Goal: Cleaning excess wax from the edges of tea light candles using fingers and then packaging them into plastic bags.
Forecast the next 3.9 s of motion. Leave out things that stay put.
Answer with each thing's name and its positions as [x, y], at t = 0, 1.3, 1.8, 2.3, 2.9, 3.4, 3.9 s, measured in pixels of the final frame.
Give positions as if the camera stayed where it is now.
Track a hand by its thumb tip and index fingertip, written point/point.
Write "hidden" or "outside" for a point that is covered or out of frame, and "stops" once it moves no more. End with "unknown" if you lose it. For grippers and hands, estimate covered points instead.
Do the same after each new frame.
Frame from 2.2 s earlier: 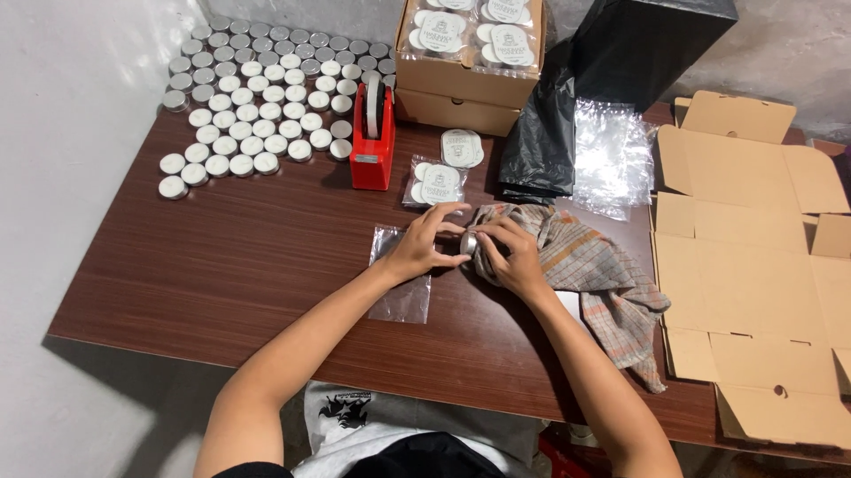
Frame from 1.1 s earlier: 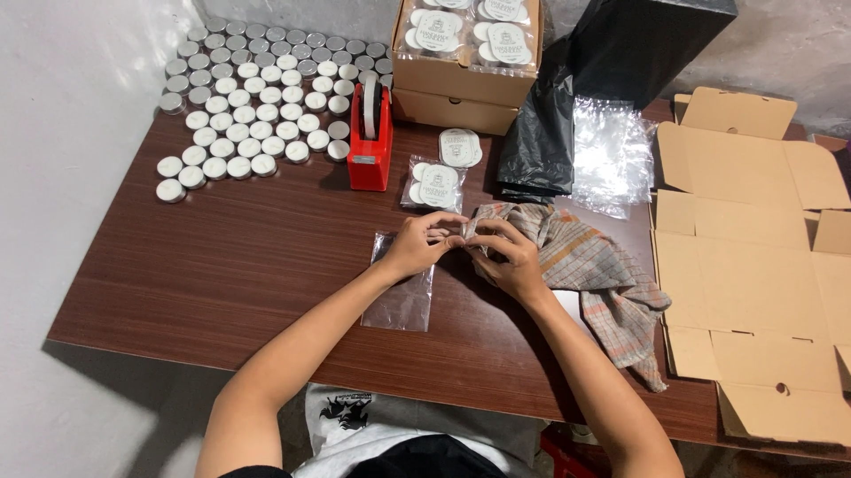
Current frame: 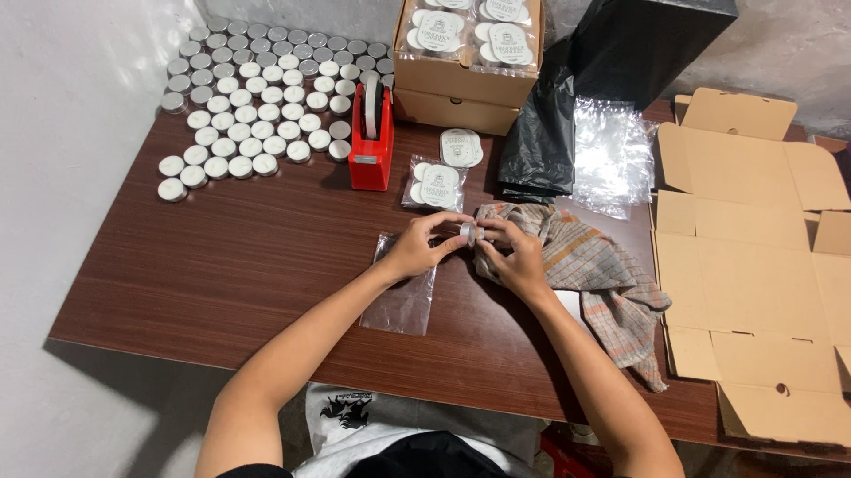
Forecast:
white tea light candle in metal cup: [468, 234] [468, 238] [469, 236] [476, 237] [461, 252] [475, 235] [433, 284]
left hand: [469, 237]/[472, 216] [468, 246]/[472, 222] [469, 247]/[471, 221] [474, 241]/[466, 204] [426, 198]/[426, 209] [411, 309]/[401, 284] [397, 312]/[395, 308]
right hand: [478, 237]/[478, 217] [479, 232]/[474, 229] [477, 233]/[475, 225] [472, 248]/[479, 221] [462, 259]/[465, 239] [473, 242]/[482, 223] [436, 301]/[432, 268]

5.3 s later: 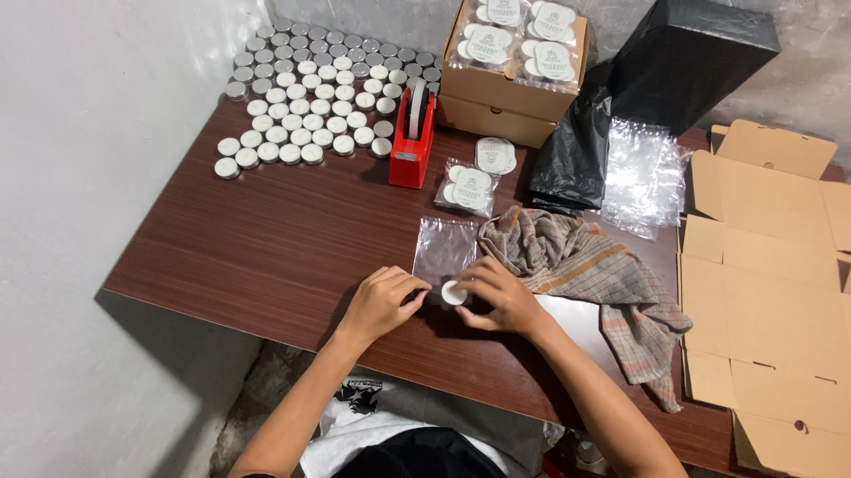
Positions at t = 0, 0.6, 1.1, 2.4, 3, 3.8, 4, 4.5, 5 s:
white tea light candle in metal cup: [453, 292] [444, 275] [443, 274] [461, 236] [454, 239] [411, 208] stops
white tea light candle in metal cup: [312, 154] [312, 154] [312, 154] [312, 154] [312, 154] [332, 174] [336, 177] [479, 251] [455, 249]
small clear plastic bag: [444, 259] [441, 252] [441, 251] [446, 258] [439, 262] [392, 223] stops
grey plaid cloth with orange stripes: [597, 271] [597, 271] [597, 271] [597, 271] [597, 271] [605, 271] [604, 272] [613, 272] [617, 273]
left hand: [425, 293]/[424, 288] [427, 291]/[429, 288] [424, 297]/[426, 296] [421, 294]/[423, 296] [412, 306]/[407, 306] [338, 179]/[336, 163] [341, 186]/[335, 165] [483, 265]/[489, 244] [460, 263]/[465, 240]
right hand: [454, 308]/[453, 290] [449, 288]/[451, 284] [445, 300]/[447, 289] [460, 273]/[464, 253] [457, 280]/[454, 245] [499, 267]/[486, 239] [505, 263]/[494, 235] [504, 241]/[508, 242] [520, 236]/[525, 231]

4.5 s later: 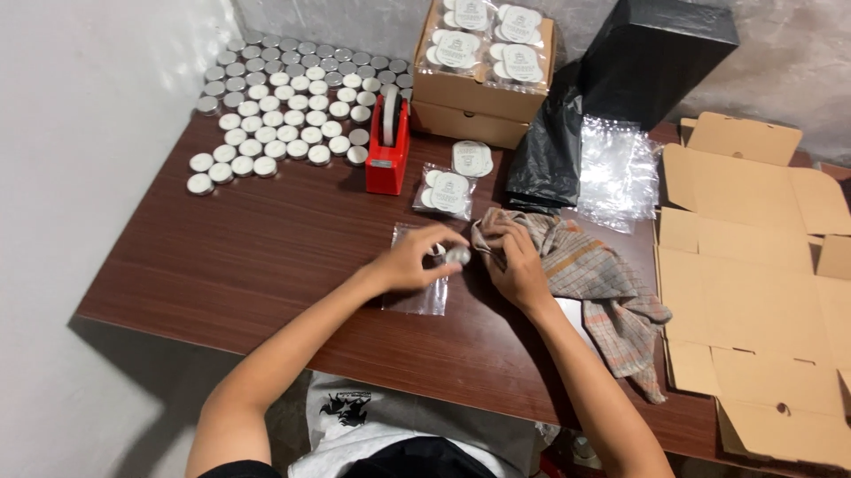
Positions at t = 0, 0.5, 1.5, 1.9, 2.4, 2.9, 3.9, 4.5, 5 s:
white tea light candle in metal cup: [457, 255] [436, 253] [476, 238] [480, 241] [475, 241] [477, 241] [466, 233] [473, 236] [478, 242]
left hand: [462, 269]/[467, 247] [440, 268]/[444, 245] [479, 250]/[476, 228] [483, 252]/[482, 229] [483, 253]/[482, 229] [477, 252]/[475, 230] [471, 242]/[468, 221] [475, 242]/[475, 223] [481, 252]/[478, 234]
right hand: [482, 244]/[486, 245] [499, 238]/[503, 233] [481, 246]/[481, 247] [485, 234]/[484, 231] [486, 241]/[482, 241] [485, 236]/[479, 232] [474, 250]/[470, 245] [486, 242]/[494, 231] [485, 240]/[488, 237]

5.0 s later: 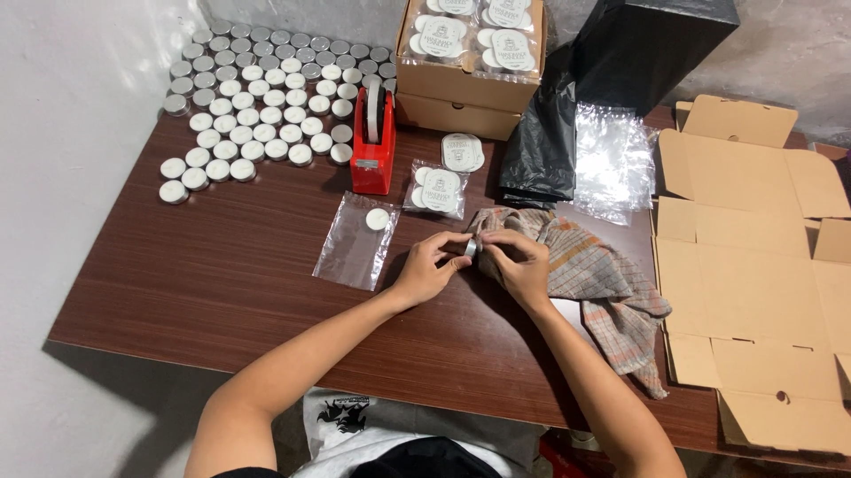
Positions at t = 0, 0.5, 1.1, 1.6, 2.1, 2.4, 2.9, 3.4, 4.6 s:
right hand: [479, 242]/[482, 239] [474, 250]/[469, 239] [467, 254]/[465, 247] [476, 240]/[470, 235] [474, 244]/[468, 239] [473, 248]/[470, 243] [470, 255]/[469, 253] [475, 244]/[472, 239] [465, 259]/[468, 256]

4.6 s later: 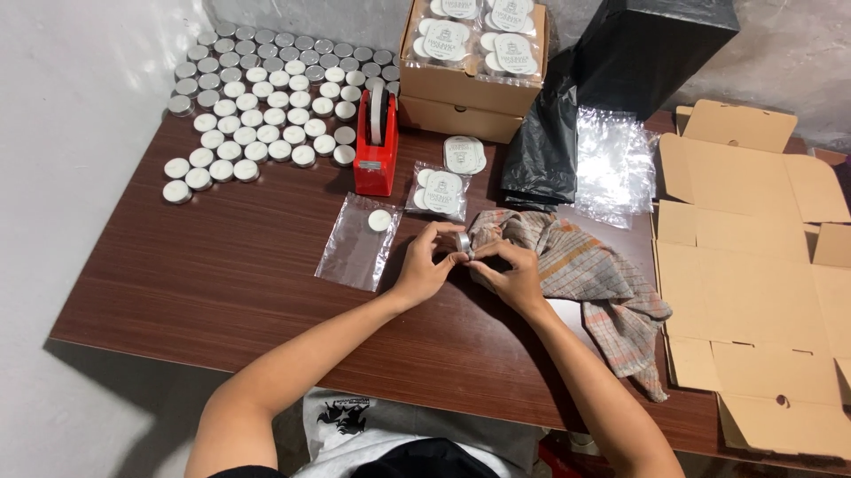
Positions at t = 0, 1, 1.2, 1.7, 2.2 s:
right hand: [467, 261]/[470, 257] [477, 246]/[471, 241] [472, 258]/[469, 252] [472, 258]/[472, 254] [477, 246]/[474, 237]

